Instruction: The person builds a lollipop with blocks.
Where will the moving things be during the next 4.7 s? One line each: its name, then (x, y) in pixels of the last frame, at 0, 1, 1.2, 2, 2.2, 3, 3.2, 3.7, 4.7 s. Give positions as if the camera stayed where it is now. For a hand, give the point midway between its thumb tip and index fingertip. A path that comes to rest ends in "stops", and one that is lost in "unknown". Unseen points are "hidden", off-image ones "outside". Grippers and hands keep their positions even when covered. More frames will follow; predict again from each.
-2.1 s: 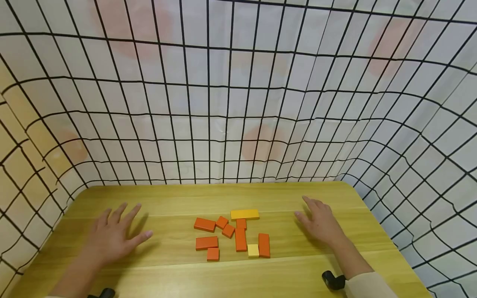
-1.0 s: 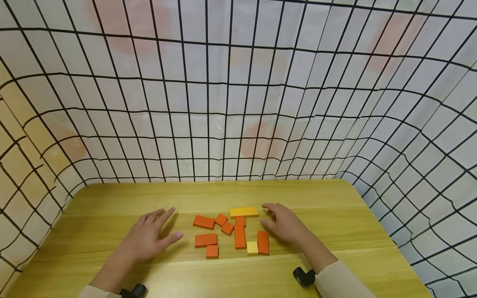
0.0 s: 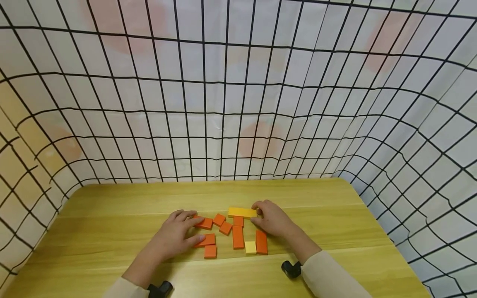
long yellow block: (242, 213) (240, 213) (233, 227) (227, 242) (226, 244) (223, 259) stops
right hand: (254, 214) (252, 219) (247, 227) (239, 232) (236, 232) (243, 235) (251, 238) (255, 251) (254, 254)

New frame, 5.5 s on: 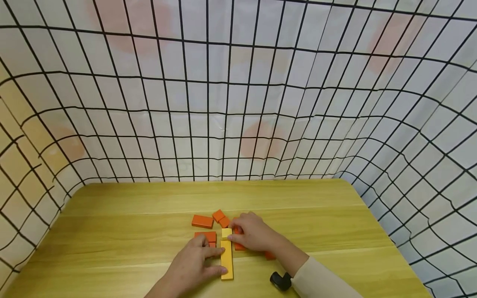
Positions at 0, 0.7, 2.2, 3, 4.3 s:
long yellow block: (227, 260) (226, 269) stops
small yellow square block: (227, 234) (226, 242) stops
left hand: (230, 259) (230, 268) (230, 271) (230, 271) (231, 254)
right hand: (232, 234) (230, 241) (230, 243) (230, 243) (252, 241)

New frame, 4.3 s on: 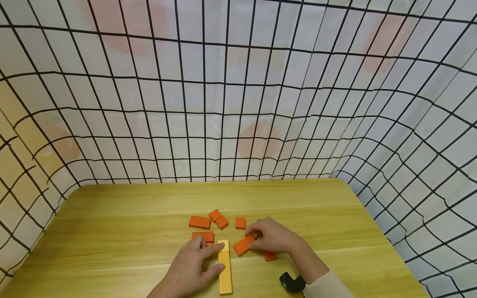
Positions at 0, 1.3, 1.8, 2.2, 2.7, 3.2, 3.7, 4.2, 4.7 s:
orange rectangular block: (244, 245) (223, 240) stops
right hand: (250, 241) (232, 238) stops

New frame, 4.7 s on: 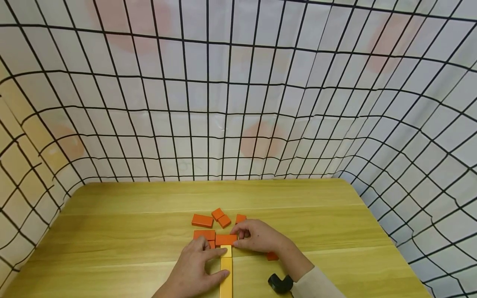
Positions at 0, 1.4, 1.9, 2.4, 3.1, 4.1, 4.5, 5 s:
small orange square block: (241, 219) (241, 219) (241, 220) (229, 228) (222, 226) stops
right hand: (235, 240) (249, 218) (246, 222) (235, 229) (227, 226) stops

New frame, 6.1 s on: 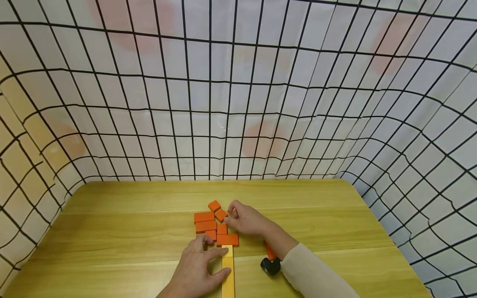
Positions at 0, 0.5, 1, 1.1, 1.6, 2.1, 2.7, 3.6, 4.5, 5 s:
small orange square block: (221, 215) (221, 213) (228, 210) (229, 211) (233, 219) (233, 228) stops
orange rectangular block: (270, 252) (270, 252) (270, 252) (270, 252) (270, 252) (270, 252) (270, 252) (270, 252) (277, 247) (268, 241)
right hand: (230, 217) (225, 215) (231, 211) (232, 211) (237, 220) (237, 228) (236, 228) (237, 226) (271, 239) (269, 239)

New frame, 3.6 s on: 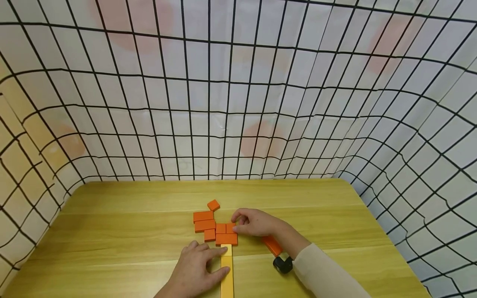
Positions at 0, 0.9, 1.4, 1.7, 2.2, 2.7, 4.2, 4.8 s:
orange rectangular block: (272, 245) (274, 245) (266, 239) (261, 235) (245, 223) (243, 224) stops
left hand: (233, 258) (233, 258) (233, 259) (233, 258) (233, 258) (233, 258) (233, 259) (213, 236)
right hand: (236, 225) (269, 238) (267, 238) (265, 237) (249, 225) (246, 225) stops

